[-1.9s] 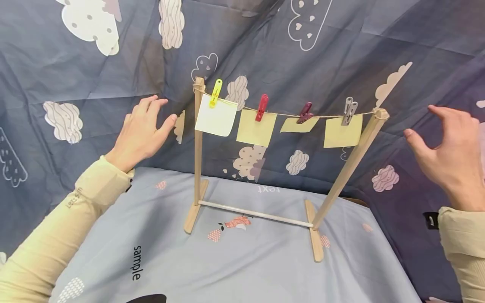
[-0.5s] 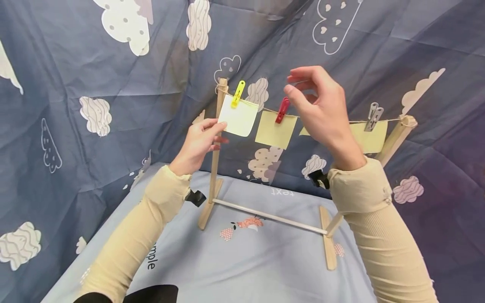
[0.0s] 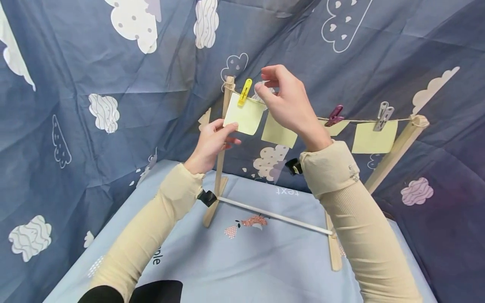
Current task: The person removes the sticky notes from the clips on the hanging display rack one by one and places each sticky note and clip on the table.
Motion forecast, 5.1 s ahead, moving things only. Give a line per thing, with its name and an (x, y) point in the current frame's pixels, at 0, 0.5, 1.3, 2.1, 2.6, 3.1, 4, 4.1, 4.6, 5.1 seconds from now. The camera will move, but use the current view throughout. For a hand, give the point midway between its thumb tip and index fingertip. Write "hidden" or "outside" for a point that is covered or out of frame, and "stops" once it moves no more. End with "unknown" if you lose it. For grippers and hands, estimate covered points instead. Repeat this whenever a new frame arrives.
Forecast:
right hand: (268, 78) (259, 78) (259, 76) (257, 79) (253, 83) (255, 84) stops

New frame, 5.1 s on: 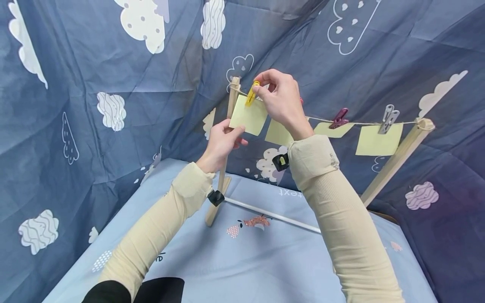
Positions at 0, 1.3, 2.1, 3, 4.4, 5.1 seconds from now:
yellow sticky note: (249, 115) (250, 117) (246, 118) (250, 125) (241, 145) (252, 174)
yellow clothespin: (252, 94) (258, 83) (273, 77) (320, 85) (397, 149) (380, 172)
left hand: (252, 126) (251, 128) (246, 129) (250, 133) (241, 152) (251, 179)
right hand: (263, 85) (271, 73) (289, 67) (338, 76) (416, 138) (397, 167)

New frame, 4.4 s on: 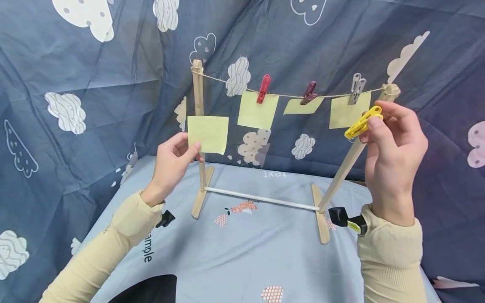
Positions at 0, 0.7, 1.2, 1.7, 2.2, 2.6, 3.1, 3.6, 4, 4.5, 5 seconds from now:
yellow sticky note: (208, 135) (226, 164) (226, 170) (227, 182) (226, 194) (230, 202) (231, 210) (231, 215) (228, 214) stops
yellow clothespin: (363, 123) (351, 149) (343, 164) (326, 182) (309, 200) (305, 206) (298, 217) (296, 223) (294, 224) stops
left hand: (208, 142) (225, 169) (225, 174) (226, 186) (227, 197) (230, 203) (231, 212) (229, 216) stops
right hand: (380, 109) (367, 141) (357, 159) (335, 180) (316, 198) (309, 206) (304, 218) (301, 225) stops

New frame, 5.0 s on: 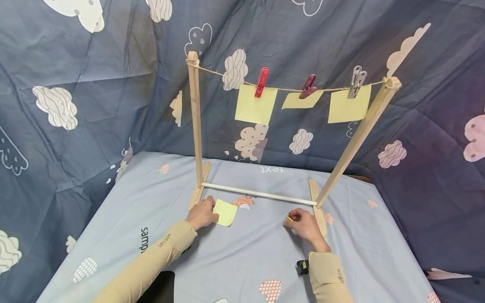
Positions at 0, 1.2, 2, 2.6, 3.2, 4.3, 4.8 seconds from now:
left hand: (223, 211) (228, 165) (239, 130) (244, 119) (255, 117) stops
right hand: (295, 219) (309, 164) (304, 123) (288, 92) (280, 72) (274, 68) (273, 69)

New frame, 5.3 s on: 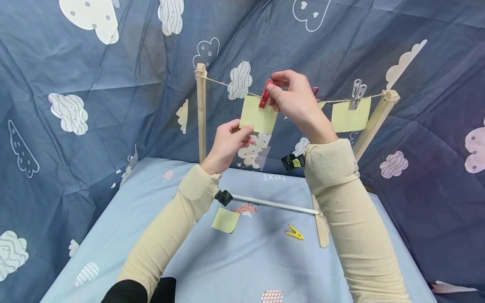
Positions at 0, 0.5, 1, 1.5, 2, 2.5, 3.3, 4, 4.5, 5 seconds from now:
yellow sticky note: (258, 115) (258, 116) (257, 117) (257, 117) (258, 117) (258, 117) (258, 117) (259, 118) (254, 118) (252, 124)
red clothespin: (265, 93) (265, 95) (265, 96) (265, 96) (265, 97) (266, 95) (269, 87) (273, 82) (278, 83) (289, 90)
left hand: (262, 126) (261, 127) (260, 128) (260, 128) (260, 128) (261, 128) (260, 129) (260, 130) (255, 130) (250, 133)
right hand: (276, 82) (276, 84) (275, 86) (275, 86) (275, 85) (276, 82) (281, 75) (284, 70) (291, 71) (302, 79)

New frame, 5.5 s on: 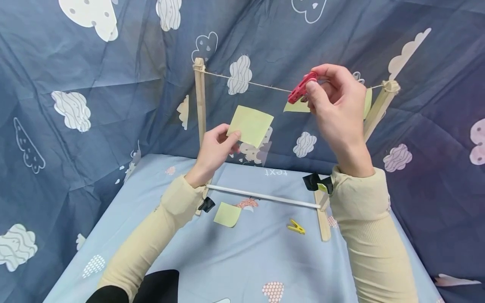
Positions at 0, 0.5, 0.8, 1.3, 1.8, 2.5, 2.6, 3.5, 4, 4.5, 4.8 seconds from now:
yellow sticky note: (250, 126) (249, 138) (249, 146) (252, 160) (254, 171) (254, 187) (255, 190) (260, 214) (261, 223) (262, 229) (263, 230)
red clothespin: (302, 88) (316, 101) (322, 111) (326, 129) (326, 151) (317, 186) (315, 190) (300, 226) (294, 240) (292, 244) (292, 245)
left hand: (248, 134) (248, 145) (248, 153) (252, 167) (253, 177) (253, 194) (254, 197) (257, 216) (257, 224) stops
right hand: (316, 77) (333, 92) (339, 102) (344, 125) (343, 146) (330, 181) (327, 186) (309, 220) (303, 230) (300, 235) (301, 237)

